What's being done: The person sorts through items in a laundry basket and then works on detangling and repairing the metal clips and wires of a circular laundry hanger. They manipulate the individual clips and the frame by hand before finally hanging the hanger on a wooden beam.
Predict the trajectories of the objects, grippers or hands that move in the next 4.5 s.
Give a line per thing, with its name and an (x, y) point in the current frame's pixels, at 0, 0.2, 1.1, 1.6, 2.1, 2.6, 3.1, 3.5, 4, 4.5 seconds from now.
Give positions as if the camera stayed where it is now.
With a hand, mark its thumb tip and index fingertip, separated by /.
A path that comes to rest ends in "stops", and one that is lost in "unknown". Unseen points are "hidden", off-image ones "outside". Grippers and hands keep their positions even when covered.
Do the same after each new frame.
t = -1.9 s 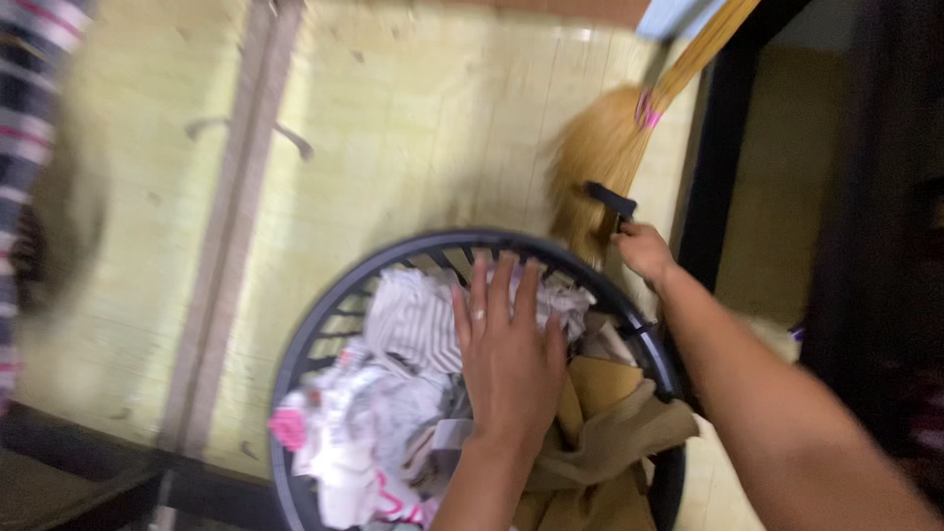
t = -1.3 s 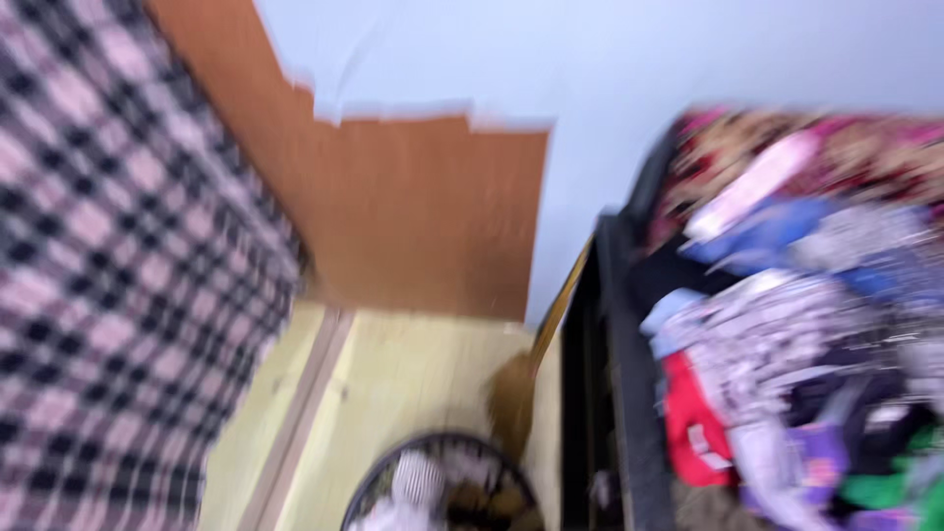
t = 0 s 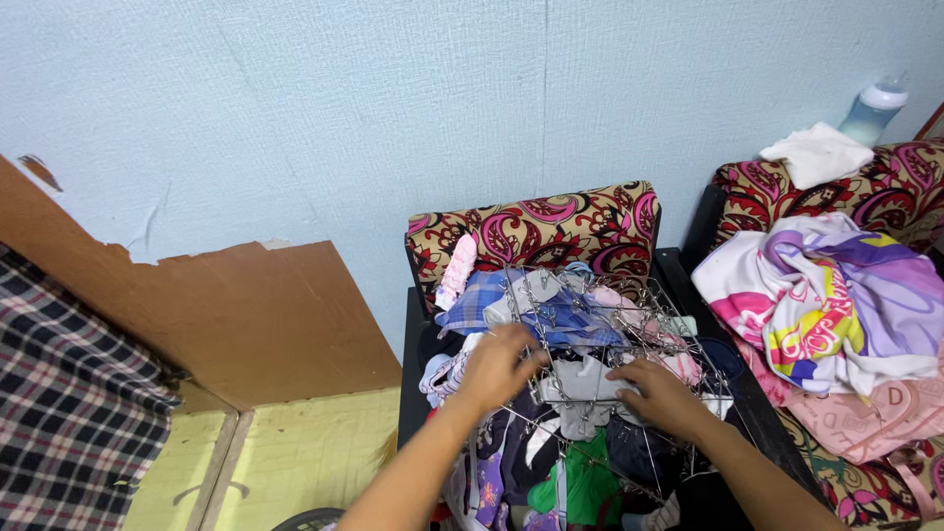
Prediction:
metal wire clip hanger: (619, 369) (606, 372) (604, 349) (584, 373) (584, 373) (611, 374) (617, 382) (610, 373) (612, 361) (625, 359)
pale pink patterned sock: (457, 270) (457, 270) (459, 316) (339, 447) outside stops
small gray sock: (522, 296) (522, 296) (515, 304) (342, 416) outside outside stops
light gray sock: (587, 381) (587, 381) (587, 381) (587, 381) (587, 381) (587, 381) (587, 381) (587, 381) (653, 387) (652, 358)
left hand: (536, 364)/(528, 353) (478, 310)/(471, 298) (494, 324)/(483, 316) (329, 435)/(324, 431) outside (544, 403)/(537, 404) (531, 377)/(533, 367) (514, 395)/(516, 386) (627, 408)/(638, 383) (600, 345)/(598, 335)
right hand: (621, 396)/(612, 377) (608, 380)/(600, 374) (561, 352)/(572, 336) (454, 444)/(448, 392) outside/(384, 528) (616, 420)/(623, 380) (645, 378)/(641, 375) (635, 414)/(624, 398) (645, 438)/(644, 412) (649, 416)/(655, 403)

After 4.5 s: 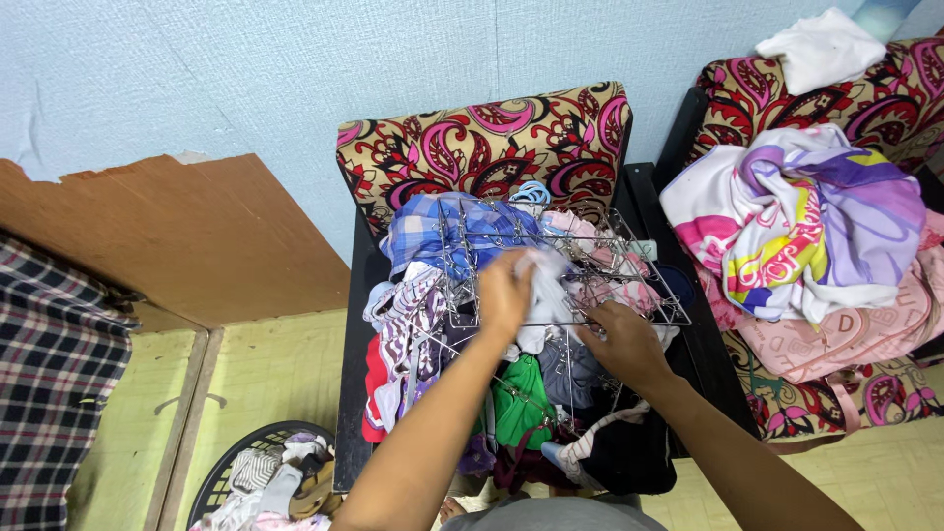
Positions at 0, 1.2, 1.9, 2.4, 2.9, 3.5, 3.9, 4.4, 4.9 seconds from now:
metal wire clip hanger: (561, 273) (550, 273) (553, 271) (553, 277) (556, 278) (563, 276) (560, 276) (541, 286) (509, 293)
light gray sock: (546, 292) (574, 408) (574, 353) (559, 464) (543, 400) (503, 396) (518, 416) (417, 457) (200, 523)
whitish gray sock: (504, 328) (504, 328) (504, 328) (504, 328) (520, 336) (508, 337) (507, 341) (444, 386) (198, 496)
left hand: (531, 260)/(530, 249) (600, 369)/(594, 364) (589, 381)/(597, 391) (556, 421)/(550, 408) (553, 373)/(547, 380) (495, 384)/(486, 383) (533, 368)/(527, 362) (431, 389)/(429, 401) (212, 494)/(203, 503)
right hand: (578, 330)/(588, 317) (617, 340)/(618, 342) (607, 313)/(602, 327) (582, 361)/(582, 353) (567, 346)/(558, 353) (555, 347)/(547, 339) (533, 339)/(535, 335) (531, 348)/(544, 342) (350, 473)/(340, 452)

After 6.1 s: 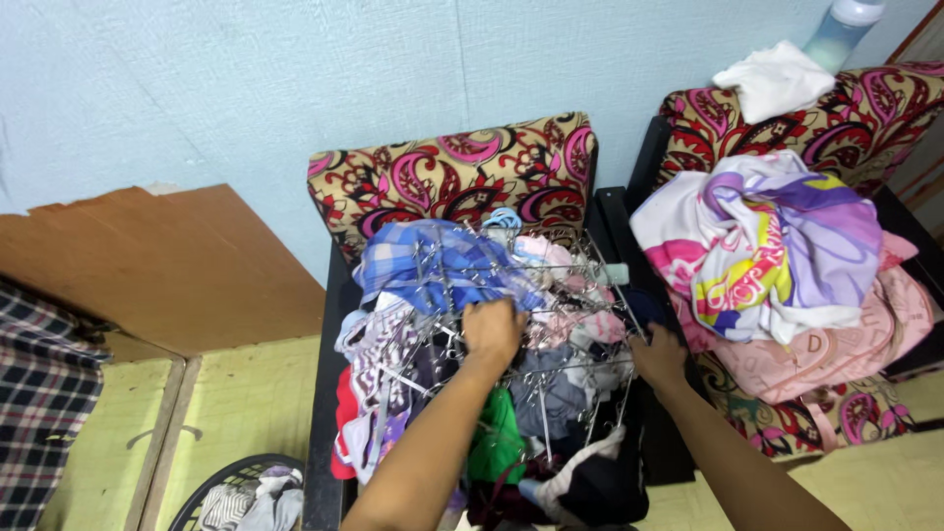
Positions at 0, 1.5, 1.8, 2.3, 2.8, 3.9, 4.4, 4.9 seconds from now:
metal wire clip hanger: (524, 317) (475, 304) (481, 303) (462, 309) (468, 305) (487, 329) (491, 331) (483, 339)
blue plaid cloth: (440, 265) (440, 265) (440, 265) (440, 265) (440, 265) (436, 278) (578, 235) (615, 106)
white and brown sock: hidden (519, 263) (556, 301) (594, 376) (550, 310) (526, 239) (731, 132) (624, 158)
left hand: (528, 317)/(511, 315) (459, 341)/(445, 347) (468, 342)/(454, 346) (441, 340)/(430, 347) (453, 338)/(441, 344) (464, 348)/(454, 349) (447, 344)/(443, 364) (492, 344)/(454, 308)
right hand: (637, 333)/(638, 324) (509, 278)/(519, 280) (526, 293)/(535, 292) (546, 365)/(538, 373) (504, 300)/(500, 300) (486, 184)/(495, 193) (727, 70)/(718, 82) (639, 17)/(630, 49)

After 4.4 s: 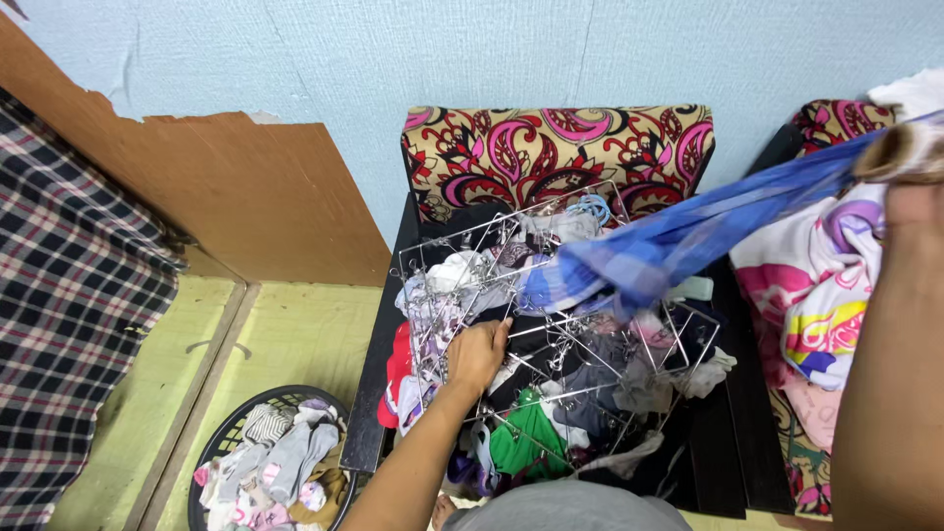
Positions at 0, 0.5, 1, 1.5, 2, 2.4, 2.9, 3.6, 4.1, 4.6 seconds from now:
metal wire clip hanger: (549, 317) (539, 323) (558, 307) (558, 307) (558, 307) (558, 307) (558, 307) (558, 307) (534, 327) (537, 334)
blue plaid cloth: (679, 236) (801, 93) (461, 318) (326, 413) (242, 438) (226, 436) (251, 453) (295, 448) stops
white and brown sock: (900, 152) (781, 152) (446, 310) (297, 405) (226, 421) (212, 423) (243, 431) (280, 440) stops
gray ankle sock: hidden hidden hidden hidden hidden hidden hidden hidden (655, 373) (658, 442)
loose metal clip: hidden hidden hidden hidden (269, 478) (264, 468) (333, 449) hidden hidden hidden
left hand: (508, 319)/(499, 337) (556, 329)/(523, 285) (403, 298)/(446, 284) (262, 405)/(274, 399) (191, 419)/(198, 410) (179, 418)/(184, 415) (156, 456)/(164, 451) (574, 393)/(559, 369) (600, 388)/(592, 368) (597, 375)/(595, 366)
right hand: (912, 79)/(895, 92) outside/(821, 33) (376, 270)/(379, 272) (313, 385)/(313, 377) (273, 468)/(265, 466) (283, 463)/(284, 447) (348, 454)/(346, 432) (597, 429)/(602, 447) (619, 400)/(636, 376) (664, 463)/(678, 488)

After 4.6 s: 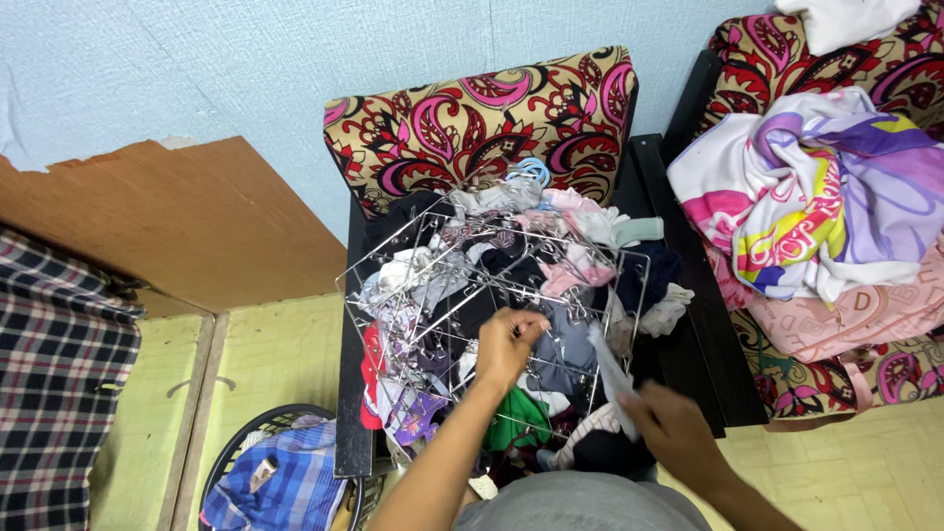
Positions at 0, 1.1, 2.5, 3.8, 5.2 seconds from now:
metal wire clip hanger: (487, 302) (490, 296) (488, 296) (500, 288) (460, 303)
gray ankle sock: (614, 376) (259, 467) hidden (296, 485) (296, 485)
pink and white baby socks: (586, 265) (586, 265) (666, 280) (623, 209) (273, 474)
left hand: (546, 328)/(543, 320) (233, 469)/(239, 484) (605, 269)/(602, 264) (551, 229)/(542, 217) (268, 460)/(239, 463)
right hand: (620, 394)/(639, 413) (478, 379)/(466, 368) (678, 252)/(674, 260) (633, 196)/(632, 195) (293, 379)/(310, 368)

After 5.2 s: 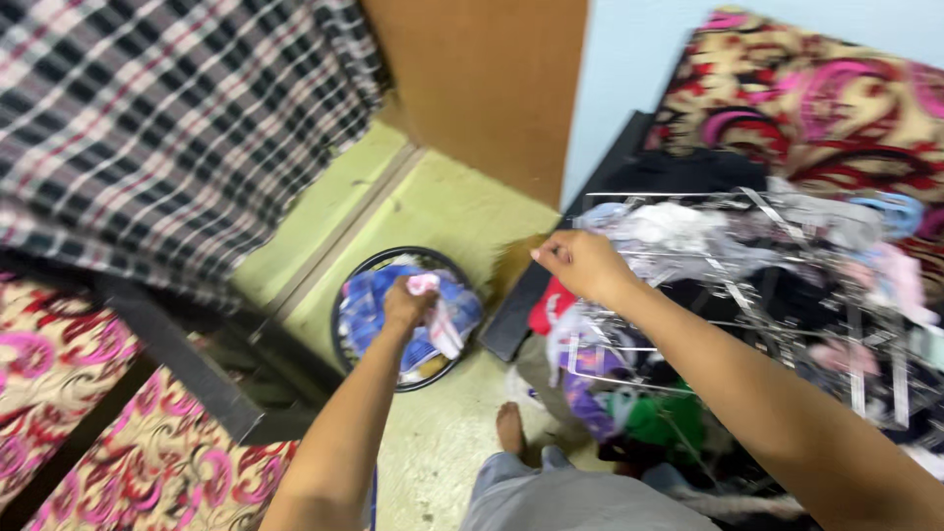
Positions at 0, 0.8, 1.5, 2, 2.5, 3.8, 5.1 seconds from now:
metal wire clip hanger: (760, 302) (739, 318) (824, 349) (871, 334) (832, 325) (895, 332) (904, 343)
pink and white baby socks: (434, 310) (387, 366) (387, 366) hidden hidden hidden hidden
left hand: (436, 296)/(412, 282) (681, 327)/(676, 323) (735, 346)/(726, 345) (754, 340)/(742, 338) (756, 327)/(745, 322) (776, 352)/(768, 340) (742, 361)/(756, 352)
right hand: (536, 256)/(548, 256) (733, 401)/(718, 411) (799, 434)/(779, 429) (823, 434)/(802, 436) outside/(943, 319) outside outside

